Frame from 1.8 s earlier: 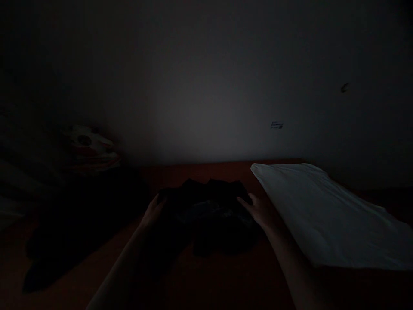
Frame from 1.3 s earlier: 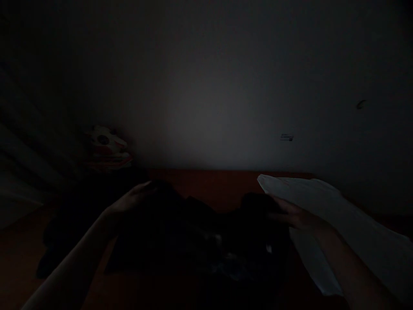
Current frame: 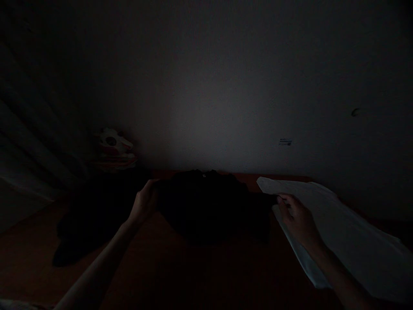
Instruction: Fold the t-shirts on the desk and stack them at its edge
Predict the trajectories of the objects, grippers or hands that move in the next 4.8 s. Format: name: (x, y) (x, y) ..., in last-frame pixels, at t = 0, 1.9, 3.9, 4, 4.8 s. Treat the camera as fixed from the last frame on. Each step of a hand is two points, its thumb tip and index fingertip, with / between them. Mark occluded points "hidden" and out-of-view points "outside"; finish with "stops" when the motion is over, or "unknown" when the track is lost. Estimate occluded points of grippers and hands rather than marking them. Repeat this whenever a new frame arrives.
black t-shirt with grey graphic: (210, 207) (210, 239) (213, 237) (214, 238) (214, 242)
left hand: (157, 188)/(161, 182) (109, 260)/(122, 257) (146, 194)/(143, 190) (146, 193)/(144, 192) (212, 211)/(211, 201)

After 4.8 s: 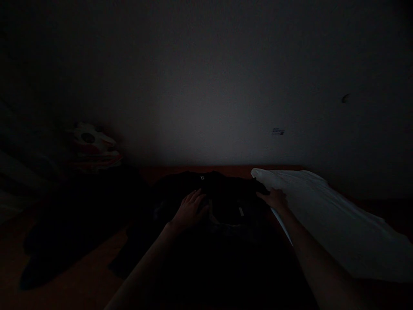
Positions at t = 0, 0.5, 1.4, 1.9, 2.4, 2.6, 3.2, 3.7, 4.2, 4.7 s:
black t-shirt with grey graphic: (210, 239) (210, 238) (209, 238) (211, 240) (212, 239) (210, 238) (202, 245) (194, 238) stops
left hand: (206, 208)/(205, 197) (206, 213)/(200, 198) (208, 191)/(207, 195) (222, 197)/(225, 195) (229, 195)/(232, 190) (227, 207)/(229, 200) (212, 217)/(214, 210) (131, 205)/(147, 194) (145, 203)/(151, 191) (182, 197)/(180, 201)

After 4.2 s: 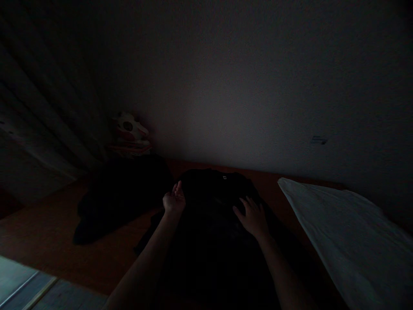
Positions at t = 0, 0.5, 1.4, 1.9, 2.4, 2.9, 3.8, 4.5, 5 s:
black t-shirt with grey graphic: (214, 237) (215, 237) (214, 234) (214, 233) (216, 234) (215, 233) (215, 234) (216, 238) (223, 243)
left hand: (171, 192)/(177, 181) (210, 194)/(207, 197) (210, 203)/(210, 192) (202, 204)/(210, 197) (208, 211)/(209, 193) (210, 206)/(214, 197) (209, 189)/(209, 184) (171, 230)/(175, 218) (146, 228)/(155, 218)
right hand: (235, 207)/(240, 200) (238, 207)/(240, 200) (218, 182)/(219, 180) (218, 190)/(216, 186) (219, 190)/(220, 185) (220, 194)/(218, 192) (223, 200)/(226, 196) (236, 210)/(235, 213) (312, 302)/(309, 302)

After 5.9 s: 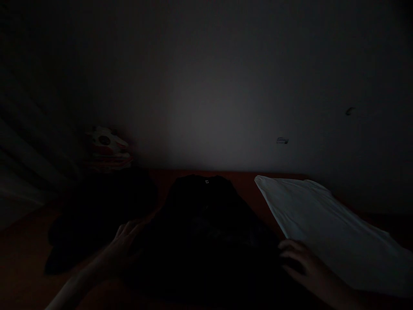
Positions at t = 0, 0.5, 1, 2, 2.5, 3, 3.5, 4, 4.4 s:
left hand: (140, 245)/(148, 223) (133, 255)/(141, 244) (143, 210)/(144, 214) (153, 193)/(149, 196) (142, 239)/(139, 240) unknown
right hand: (282, 266)/(278, 262) (299, 284)/(292, 277) (291, 226)/(290, 231) (262, 203)/(263, 207) (276, 246)/(281, 248) (275, 240)/(278, 239) (250, 202)/(253, 205) (239, 195)/(240, 191) (230, 217)/(235, 207)

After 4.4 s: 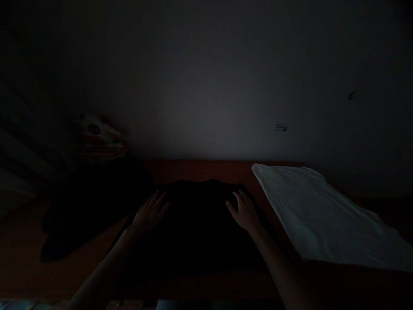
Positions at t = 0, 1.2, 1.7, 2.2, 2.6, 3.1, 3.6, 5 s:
black t-shirt with grey graphic: (197, 226) (196, 224) (203, 215) (303, 207) (314, 211) stops
black t-shirt with red and white print: (121, 181) (121, 181) (121, 181) (121, 181) (121, 181) (121, 181) (121, 181) (217, 187)
right hand: (226, 203)/(231, 193) (235, 206)/(240, 202) (253, 213)/(254, 205) (360, 215)/(372, 223) (270, 205)/(271, 208) (213, 192)/(216, 200) (218, 190)/(221, 194) (231, 189)/(230, 182)

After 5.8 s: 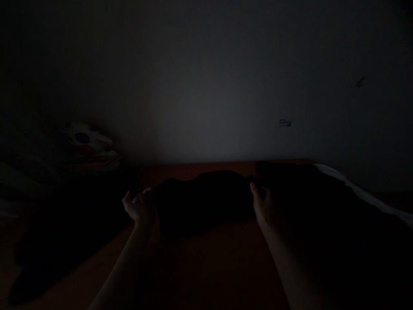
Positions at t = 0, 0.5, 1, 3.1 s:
black t-shirt with red and white print: (206, 201) (219, 203) (212, 211) (214, 203)
left hand: (131, 190)/(142, 198) (193, 209)/(191, 208) (189, 205)/(182, 216) (164, 173)/(165, 169)
right hand: (253, 183)/(257, 187) (262, 189)/(260, 189) (218, 206)/(220, 206) (258, 162)/(254, 162)

